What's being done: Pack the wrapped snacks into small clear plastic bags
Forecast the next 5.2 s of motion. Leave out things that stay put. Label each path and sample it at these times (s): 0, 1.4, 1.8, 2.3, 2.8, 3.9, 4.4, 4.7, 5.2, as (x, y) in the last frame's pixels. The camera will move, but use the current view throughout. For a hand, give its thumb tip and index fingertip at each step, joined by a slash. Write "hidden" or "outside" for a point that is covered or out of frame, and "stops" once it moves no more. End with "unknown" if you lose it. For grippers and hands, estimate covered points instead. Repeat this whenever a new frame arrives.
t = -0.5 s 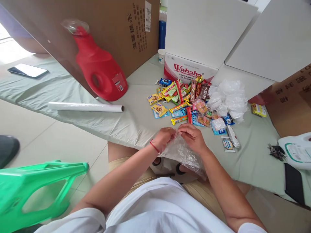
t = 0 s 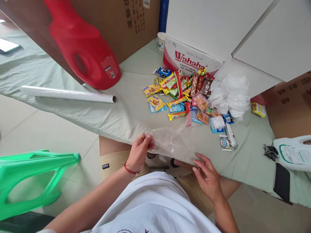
clear plastic film sheet: (175, 142) (187, 147) (189, 147) stops
pink wrapped biscuit: (200, 102) (200, 102) (200, 102) (200, 102) (199, 101) (181, 135) (183, 137) stops
pink wrapped biscuit: (203, 117) (203, 117) (203, 117) (208, 117) hidden hidden hidden (215, 115) (233, 114)
left hand: (153, 132)/(150, 138) (175, 133)/(178, 127) (174, 134)/(177, 124) stops
right hand: (201, 166)/(197, 161) (205, 146)/(204, 148) (204, 123)/(203, 116) (206, 121)/(209, 117) (196, 107)/(203, 99) (183, 142)/(185, 135) (216, 121)/(213, 115) (213, 118)/(215, 116) (236, 111)/(235, 113)

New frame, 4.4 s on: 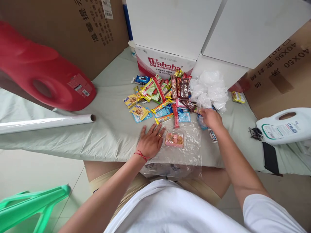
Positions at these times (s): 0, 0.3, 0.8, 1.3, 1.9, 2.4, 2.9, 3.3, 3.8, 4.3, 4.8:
clear plastic film sheet: (182, 150) (182, 150) (182, 150) (182, 150) (182, 150) (182, 150) (182, 150) (177, 149) (169, 140) (173, 139) (183, 139)
pink wrapped biscuit: hidden (201, 111) (215, 108) (210, 106) (179, 123) (170, 137) (173, 138) (173, 138) (173, 138) (173, 138) (178, 137)
left hand: (162, 137)/(166, 128) (162, 137)/(166, 128) (162, 138)/(166, 129) (162, 138)/(165, 129) (163, 138)/(165, 128) (162, 138)/(165, 129) (161, 136)/(165, 129) (161, 135)/(164, 129) (149, 138)/(160, 131) (170, 167)/(180, 163) (173, 138)/(176, 135)
right hand: (202, 117)/(199, 111) (200, 114)/(202, 112) (216, 104)/(217, 106) (211, 99)/(215, 104) (178, 127)/(178, 124) (174, 142)/(168, 133) (178, 158)/(176, 149) (180, 163)/(174, 163) (177, 130)/(178, 133) (175, 130)/(178, 134) (181, 119)/(180, 115)

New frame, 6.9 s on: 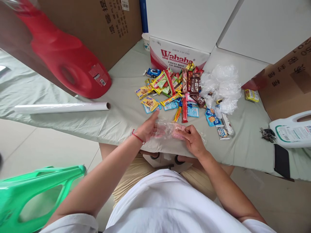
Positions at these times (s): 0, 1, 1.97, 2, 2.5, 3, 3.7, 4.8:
clear plastic film sheet: (171, 131) (192, 135) (195, 137) (196, 137) (195, 139) (183, 128) (194, 138) (249, 99)
pink wrapped biscuit: (178, 133) (186, 133) hidden hidden hidden hidden hidden (249, 99)
pink wrapped biscuit: (178, 131) (186, 132) (190, 135) (190, 136) hidden hidden (193, 137) (249, 99)
left hand: (165, 113)/(163, 120) (178, 128)/(178, 127) (189, 133)/(183, 128) (189, 133)/(183, 128) (190, 135)/(185, 129) (185, 142)/(186, 131) (196, 145)/(197, 137) unknown
right hand: (185, 134)/(175, 131) (195, 144)/(198, 135) (206, 139)/(204, 141) (210, 135)/(207, 137) (201, 135)/(202, 136) (186, 126)/(185, 129) (204, 136)/(196, 139) (249, 103)/(253, 101)

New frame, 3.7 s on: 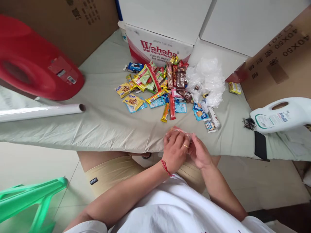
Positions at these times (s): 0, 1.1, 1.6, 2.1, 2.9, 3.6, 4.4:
clear plastic film sheet: (184, 135) (234, 92) (232, 83) stops
pink wrapped biscuit: hidden (234, 93) (233, 84) (232, 79) hidden hidden hidden
pink wrapped biscuit: (183, 133) (234, 92) (232, 83) stops
clear plastic film sheet: hidden hidden hidden hidden (167, 130) (172, 139) (181, 140)
right hand: (193, 132)/(185, 135) (234, 96)/(238, 94) (233, 85)/(235, 85) (237, 93)/(236, 94) (172, 132)/(175, 131) (180, 131)/(180, 133) (191, 137)/(191, 138)

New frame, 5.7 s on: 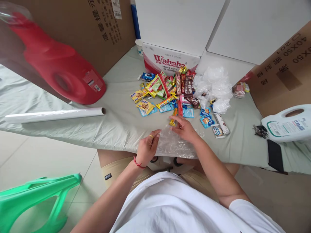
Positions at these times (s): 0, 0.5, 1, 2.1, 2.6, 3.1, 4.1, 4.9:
clear plastic film sheet: (176, 142) (171, 143) (163, 145) (171, 130) (188, 138) (194, 140) (166, 146) (172, 138)
left hand: (159, 136)/(161, 132) (158, 130)/(158, 134) (156, 132)/(155, 135) (156, 116)/(158, 117) (175, 132)/(176, 130) (189, 142)/(190, 127) (158, 147)/(155, 139) (148, 125)/(148, 129)
right hand: (171, 128)/(168, 120) (163, 129)/(160, 131) (162, 130)/(159, 132) (178, 139)/(176, 142) (174, 152)/(173, 151) (171, 149)/(167, 145) (173, 133)/(171, 135) (197, 123)/(196, 127)

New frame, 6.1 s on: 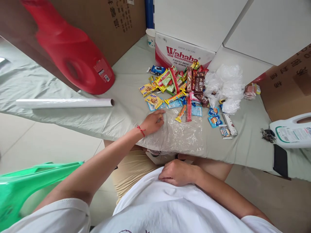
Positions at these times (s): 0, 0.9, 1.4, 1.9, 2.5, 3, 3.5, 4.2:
red snack bar: (189, 109) (189, 109) (207, 105) (212, 105) (219, 105) stops
dark brown snack packet: (202, 99) (202, 99) (202, 99) (201, 97) (212, 81) (208, 83) (201, 77) (181, 131)
dark brown snack packet: (199, 83) (199, 83) (199, 83) (199, 83) (199, 83) (199, 83) (199, 78) (178, 129)
left hand: (162, 121)/(163, 123) (172, 125)/(172, 116) (172, 125)/(173, 116) unknown
right hand: (160, 180)/(159, 181) (194, 106)/(193, 109) (206, 99)/(207, 98) (198, 102)/(201, 97) (210, 81)/(220, 79) (200, 86)/(209, 85) (194, 87)/(203, 80) (186, 132)/(181, 128)

